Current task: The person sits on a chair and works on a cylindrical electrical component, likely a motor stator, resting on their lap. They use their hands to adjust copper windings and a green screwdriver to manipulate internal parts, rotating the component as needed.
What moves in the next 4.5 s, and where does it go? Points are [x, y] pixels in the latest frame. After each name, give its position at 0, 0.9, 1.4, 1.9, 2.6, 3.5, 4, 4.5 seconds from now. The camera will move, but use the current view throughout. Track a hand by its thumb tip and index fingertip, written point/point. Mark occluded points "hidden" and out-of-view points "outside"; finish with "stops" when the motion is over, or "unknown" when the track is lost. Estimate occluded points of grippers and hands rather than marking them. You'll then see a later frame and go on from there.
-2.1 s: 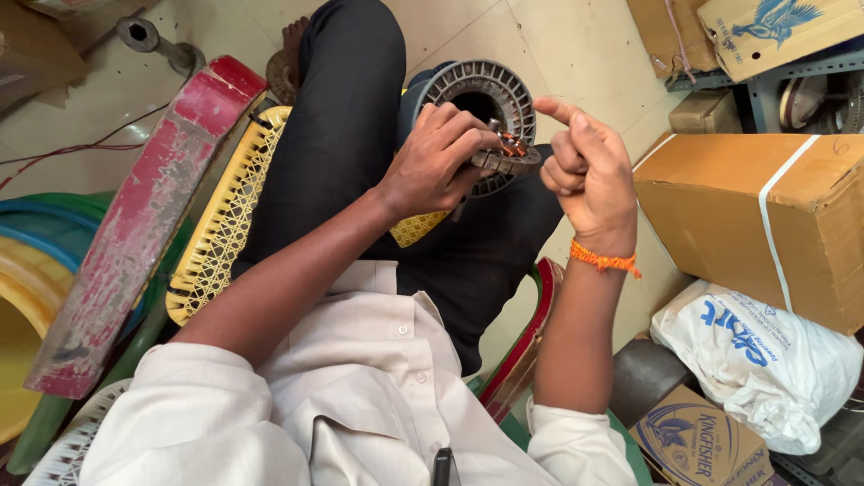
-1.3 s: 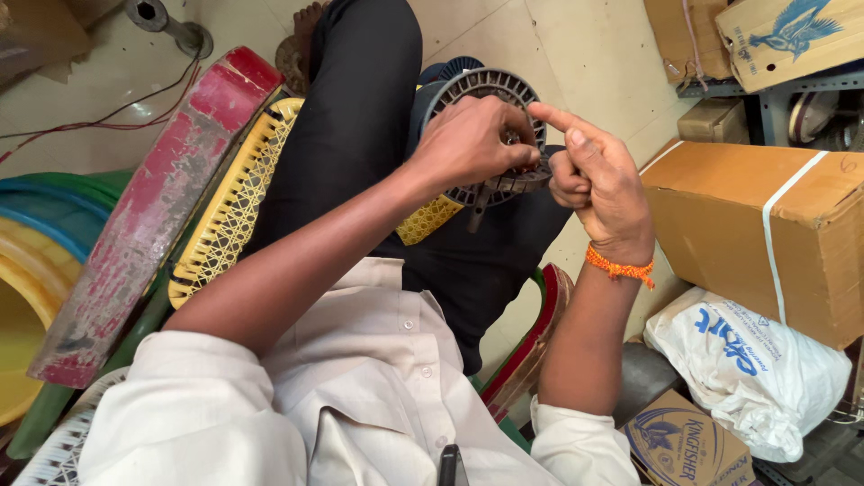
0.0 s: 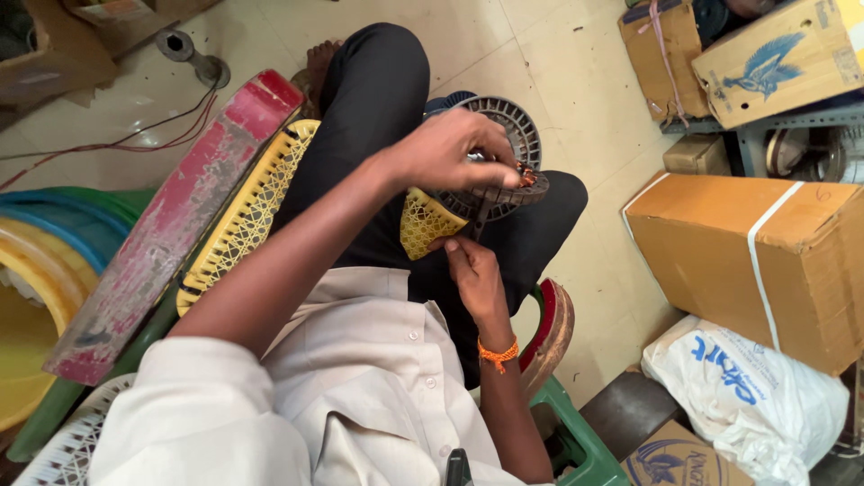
round motor stator with copper windings and shaft: [508, 185] [512, 175] [513, 182] [519, 187] [521, 181] [522, 117] [531, 112] [531, 119]
left hand: [513, 188]/[519, 164] [504, 193]/[522, 163] [507, 203]/[521, 173] [515, 209]/[527, 181] [520, 215]/[529, 169] [525, 111]/[546, 49] [538, 119]/[563, 62] [533, 125]/[563, 41]
right hand: [448, 240]/[433, 249] [500, 251]/[491, 236] [513, 245]/[499, 232] [540, 238]/[522, 226] [527, 237]/[518, 237] [551, 169]/[540, 180] [580, 165]/[552, 179] [619, 179]/[591, 184]

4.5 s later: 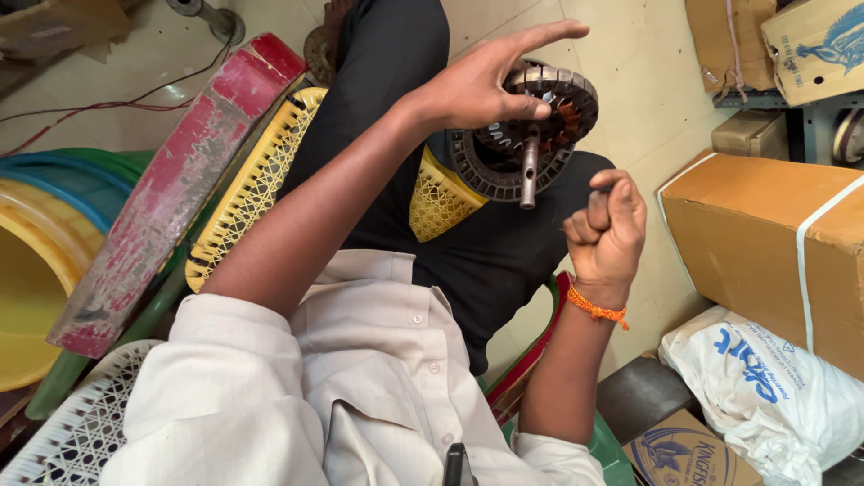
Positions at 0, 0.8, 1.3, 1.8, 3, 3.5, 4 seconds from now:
round motor stator with copper windings and shaft: [540, 111] [536, 112] [538, 118] [537, 126] [533, 137] [520, 185] [497, 160]
left hand: [543, 117]/[582, 24] [551, 107]/[545, 75] [545, 130]/[549, 91] [537, 144]/[542, 110] [523, 170]/[536, 134] [491, 213]/[526, 198] [451, 221]/[457, 173]
right hand: [632, 182]/[602, 185] [584, 184]/[581, 174] [569, 182]/[594, 150] [563, 177]/[550, 136] [564, 209]/[576, 187] [605, 250]/[603, 240] outside

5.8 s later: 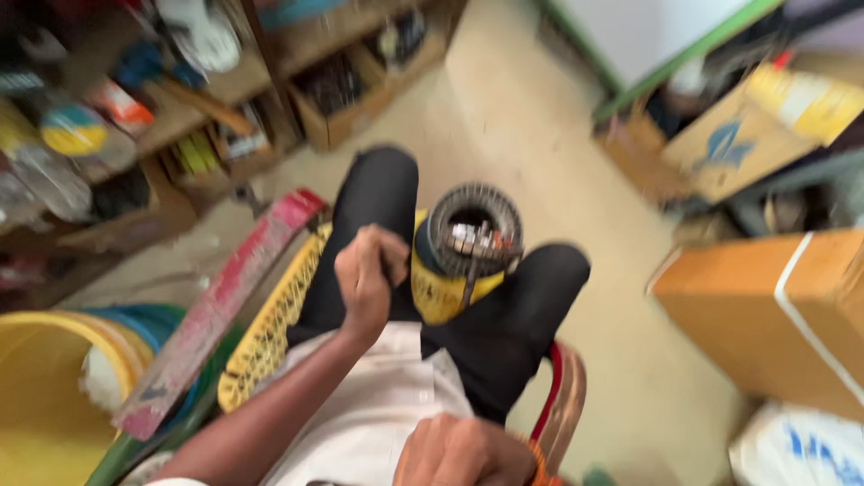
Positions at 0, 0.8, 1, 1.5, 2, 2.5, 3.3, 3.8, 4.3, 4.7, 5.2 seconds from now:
round motor stator with copper windings and shaft: [477, 243] [477, 243] [477, 243] [477, 243] [477, 243] [477, 243] [498, 205] [494, 207] [501, 202] stops
left hand: [369, 233]/[404, 255] [276, 251]/[234, 190] [258, 250]/[218, 185] [290, 251]/[258, 203] [260, 251]/[234, 207] [259, 254]/[234, 209] [494, 209]/[496, 148] [493, 203]/[487, 159] [500, 194]/[500, 170] [496, 204]/[491, 169] [498, 204]/[490, 158]
right hand: outside/[470, 474] [566, 422]/[578, 423] [570, 438]/[578, 437] [590, 430]/[589, 422] [571, 435]/[579, 425] [566, 434]/[571, 417] [590, 402]/[605, 388] [526, 199]/[525, 192] [512, 197]/[525, 191] [511, 202]/[519, 193] [511, 210]/[525, 209]

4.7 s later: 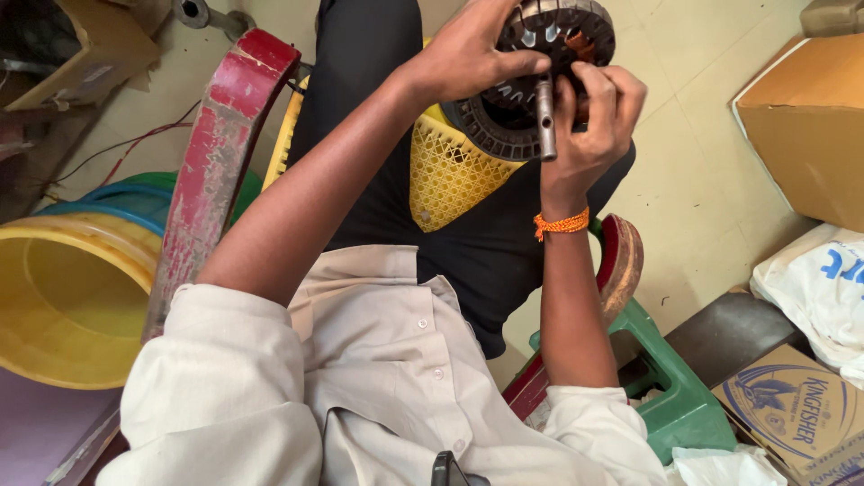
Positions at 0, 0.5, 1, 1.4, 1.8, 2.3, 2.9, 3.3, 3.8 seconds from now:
round motor stator with copper windings and shaft: [548, 51] [546, 48] [532, 119] [540, 121] [540, 126] [541, 127] [534, 121] stops
left hand: [541, 65]/outside [543, 60]/outside [517, 144]/[579, 70] [536, 156]/[558, 102] [522, 147]/[537, 122] [550, 113]/[536, 32] [541, 113]/[544, 93] [540, 124]/[585, 62] [509, 140]/[529, 120]
right hand: [564, 78]/[578, 67] [562, 86]/[583, 86] [536, 183]/[527, 168] [536, 201]/[529, 195] [572, 161]/[558, 162] [571, 98]/[555, 92] [538, 157]/[540, 155] [503, 175]/[502, 165] [590, 197]/[585, 198]

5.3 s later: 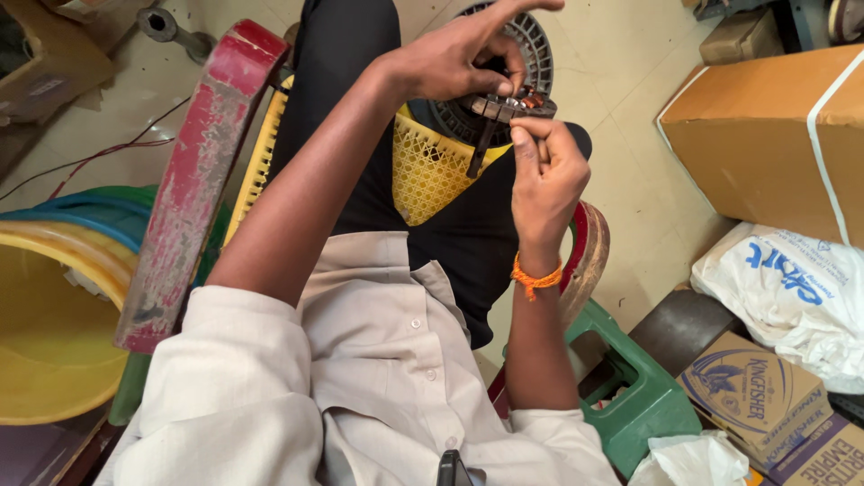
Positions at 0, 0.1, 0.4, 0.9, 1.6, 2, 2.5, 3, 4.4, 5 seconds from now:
left hand: [509, 94]/[552, 6] [512, 93]/[553, 18] [520, 118]/[540, 64] [515, 126]/[522, 98] [541, 84]/outside [511, 88]/outside [517, 90]/outside [517, 94]/[557, 3] [511, 120]/[526, 94] [525, 125]/[525, 72]
right hand: [516, 130]/[516, 129] [512, 135]/[511, 135] [504, 153]/[504, 148] [560, 168]/[550, 168] [568, 81]/[549, 53] [540, 128]/[523, 98] [543, 149]/[547, 137] [523, 147]/[516, 140] [570, 101]/[550, 95] [573, 58]/[552, 45]

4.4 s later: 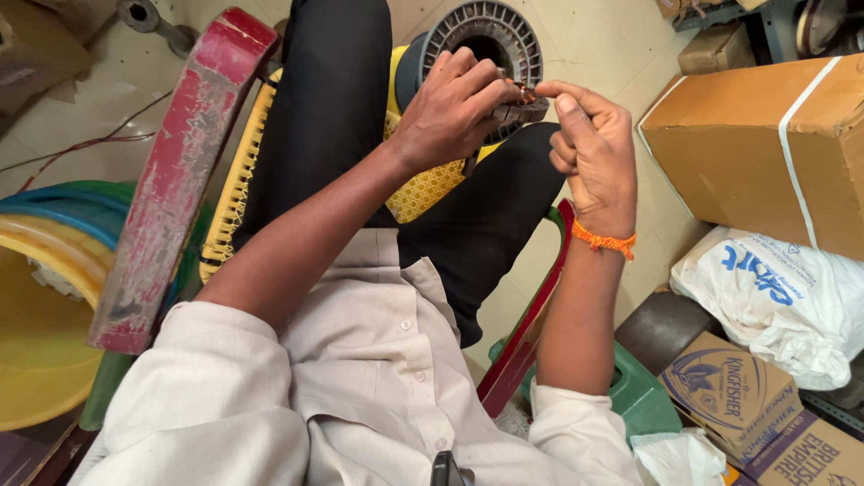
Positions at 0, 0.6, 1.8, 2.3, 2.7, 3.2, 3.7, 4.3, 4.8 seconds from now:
left hand: [501, 118]/[516, 92] [516, 123]/[516, 69] [504, 138]/[530, 76] [507, 124]/[522, 88] [499, 127]/[509, 96] [493, 117]/[510, 92] [530, 88]/[534, 77] [495, 86]/[507, 72] [500, 107]/[509, 78]
right hand: [560, 99]/[541, 93] [563, 57]/[542, 44] [500, 179]/[485, 155] [513, 184]/[507, 170] [579, 175]/[560, 164] [590, 82]/[556, 73] [560, 51]/[534, 40] [496, 145]/[479, 145] [452, 174]/[442, 162]

